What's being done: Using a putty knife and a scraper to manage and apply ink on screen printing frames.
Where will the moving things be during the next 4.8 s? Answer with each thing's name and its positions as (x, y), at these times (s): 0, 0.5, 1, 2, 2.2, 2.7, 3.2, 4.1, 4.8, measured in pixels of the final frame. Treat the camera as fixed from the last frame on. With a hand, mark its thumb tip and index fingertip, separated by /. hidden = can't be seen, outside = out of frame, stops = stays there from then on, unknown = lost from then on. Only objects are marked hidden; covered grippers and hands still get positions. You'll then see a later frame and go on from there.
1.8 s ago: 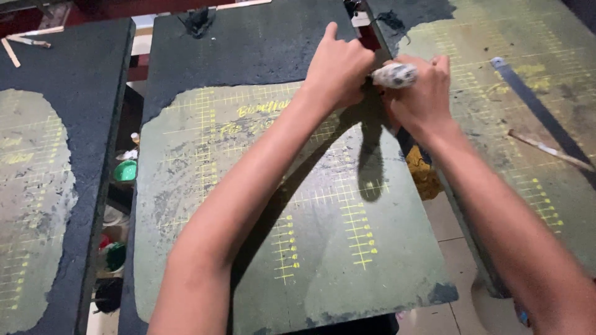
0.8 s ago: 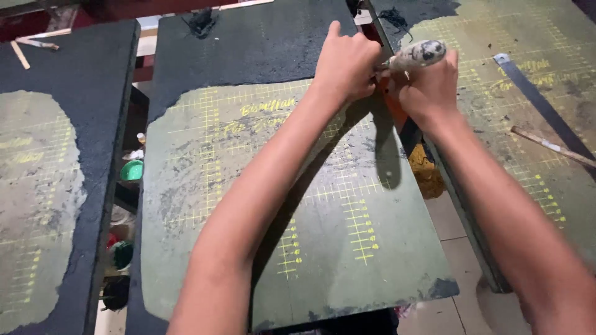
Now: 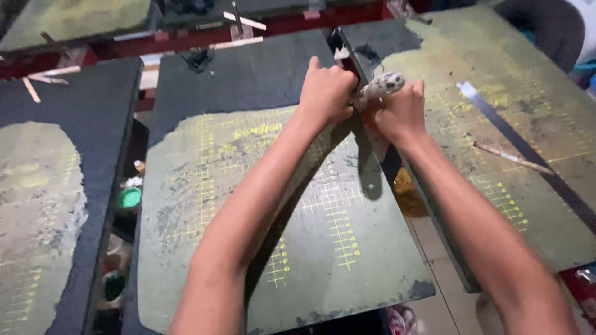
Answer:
putty knife with stained white handle: (374, 91) (379, 86) (368, 95) (406, 107) (382, 129) (305, 188) (208, 155) (203, 113) (192, 138)
left hand: (344, 101)/(342, 100) (346, 109)/(343, 106) (343, 112)/(340, 99) (243, 113)/(234, 89) (199, 122)/(200, 108) (166, 130)/(176, 112) (157, 127)/(156, 119) (150, 132)/(150, 134) (151, 126)/(151, 126)
right hand: (376, 107)/(373, 112) (371, 111)/(375, 117) (361, 105)/(369, 104) (373, 102)/(373, 96) (356, 109)/(356, 99) (270, 151)/(253, 140) (202, 139)/(177, 141) (185, 117)/(174, 118) (166, 138)/(153, 136)

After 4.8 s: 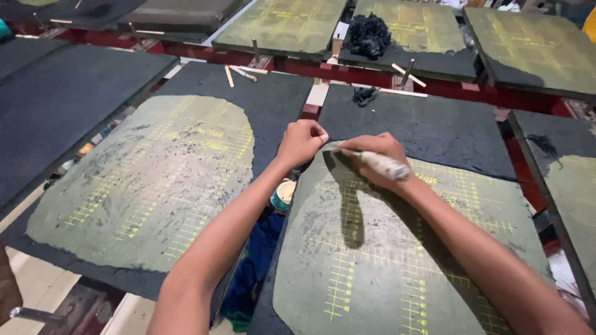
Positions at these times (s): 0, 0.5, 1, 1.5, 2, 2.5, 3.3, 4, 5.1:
putty knife with stained white handle: (371, 161) (355, 168) (379, 161) (384, 146) (386, 142) (384, 142) (382, 144) (381, 145) (378, 146)
left hand: (327, 136)/(325, 136) (319, 110)/(319, 124) (311, 152)/(312, 150) (312, 156)/(305, 154) (312, 151)/(306, 147) (315, 154)/(303, 163) (308, 146)/(304, 144) (321, 149)/(321, 140) (323, 146)/(312, 144)
right hand: (347, 153)/(340, 147) (342, 162)/(321, 155) (352, 132)/(349, 123) (357, 124)/(356, 121) (360, 124)/(358, 123) (359, 125)/(356, 125) (358, 129)/(355, 127) stops

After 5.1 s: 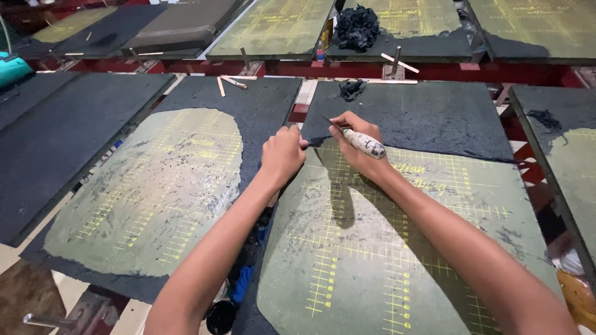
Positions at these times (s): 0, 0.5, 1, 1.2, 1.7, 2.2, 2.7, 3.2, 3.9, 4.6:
putty knife with stained white handle: (354, 139) (356, 137) (355, 137) (356, 138) (357, 133) (357, 134) (360, 134) (366, 129) (380, 123) (381, 122)
left hand: (305, 143)/(295, 143) (309, 145)/(309, 138) (308, 143)/(298, 145) (308, 142)/(297, 144) (315, 118)/(306, 116) (311, 139)/(310, 136) (313, 135)/(308, 134) (336, 135)/(314, 132) (328, 123)/(316, 132) (326, 120)/(313, 128)
right hand: (334, 125)/(332, 123) (332, 125)/(331, 123) (332, 125)/(331, 123) (333, 124)/(331, 122) (335, 121)/(332, 121) (334, 121)/(331, 121) (334, 120)/(333, 119) (341, 117)/(340, 118) (348, 112)/(349, 119) (350, 111)/(351, 119)

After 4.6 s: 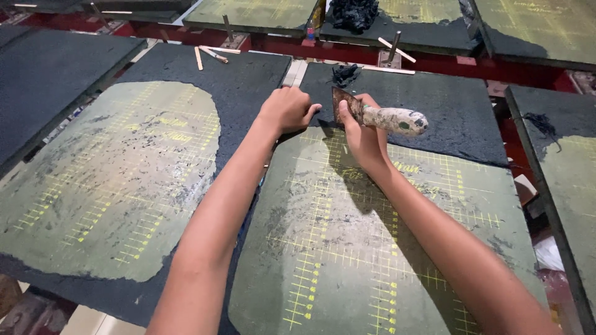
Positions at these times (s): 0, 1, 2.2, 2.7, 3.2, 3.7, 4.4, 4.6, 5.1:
left hand: (316, 108)/(301, 116) (302, 44)/(301, 85) (288, 54)/(296, 84) (279, 41)/(299, 86) (284, 47)/(316, 95) (305, 65)/(293, 87) (317, 84)/(290, 86) (318, 87)/(290, 93) (320, 93)/(288, 92)

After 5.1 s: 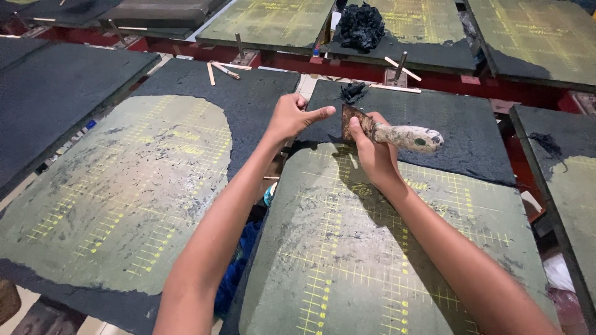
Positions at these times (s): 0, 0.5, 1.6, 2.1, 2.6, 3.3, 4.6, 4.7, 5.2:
putty knife with stained white handle: (390, 134) (390, 135) (389, 134) (389, 135) (389, 135) (390, 136) (377, 149) (376, 148) (363, 156)
left hand: (331, 110)/(300, 108) (330, 95)/(309, 125) (337, 117)/(315, 125) (335, 116)/(323, 120) (318, 119)/(318, 111) (327, 124)/(323, 123) (318, 154)/(324, 138) (319, 155)/(323, 142) (319, 141)/(315, 143)
right hand: (356, 117)/(354, 130) (357, 118)/(355, 131) (357, 116)/(355, 130) (357, 116)/(356, 130) (356, 117)/(355, 131) (355, 118)/(353, 131) (340, 123)/(339, 125) (341, 123)/(339, 125) (334, 134)/(328, 130)

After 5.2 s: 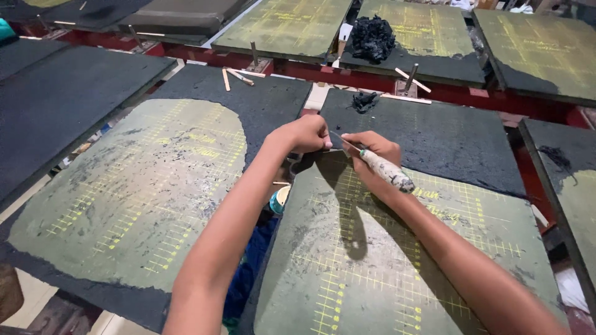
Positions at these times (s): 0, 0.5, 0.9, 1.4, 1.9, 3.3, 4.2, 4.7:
putty knife with stained white handle: (375, 163) (367, 145) (351, 166) (355, 135) (354, 135) (386, 141) (411, 154) (417, 140)
left hand: (331, 148)/(326, 150) (328, 145)/(323, 148) (320, 109)/(321, 122) (326, 156)/(338, 122) (333, 140)/(338, 140) (374, 157)/(369, 156) (389, 168)/(386, 160) (387, 154)/(388, 157)
right hand: (348, 141)/(342, 136) (346, 149)/(332, 144) (345, 165)/(336, 156) (338, 148)/(345, 148) (359, 152)/(365, 149) (403, 171)/(409, 172) (418, 181)/(427, 183) (432, 176)/(435, 169)

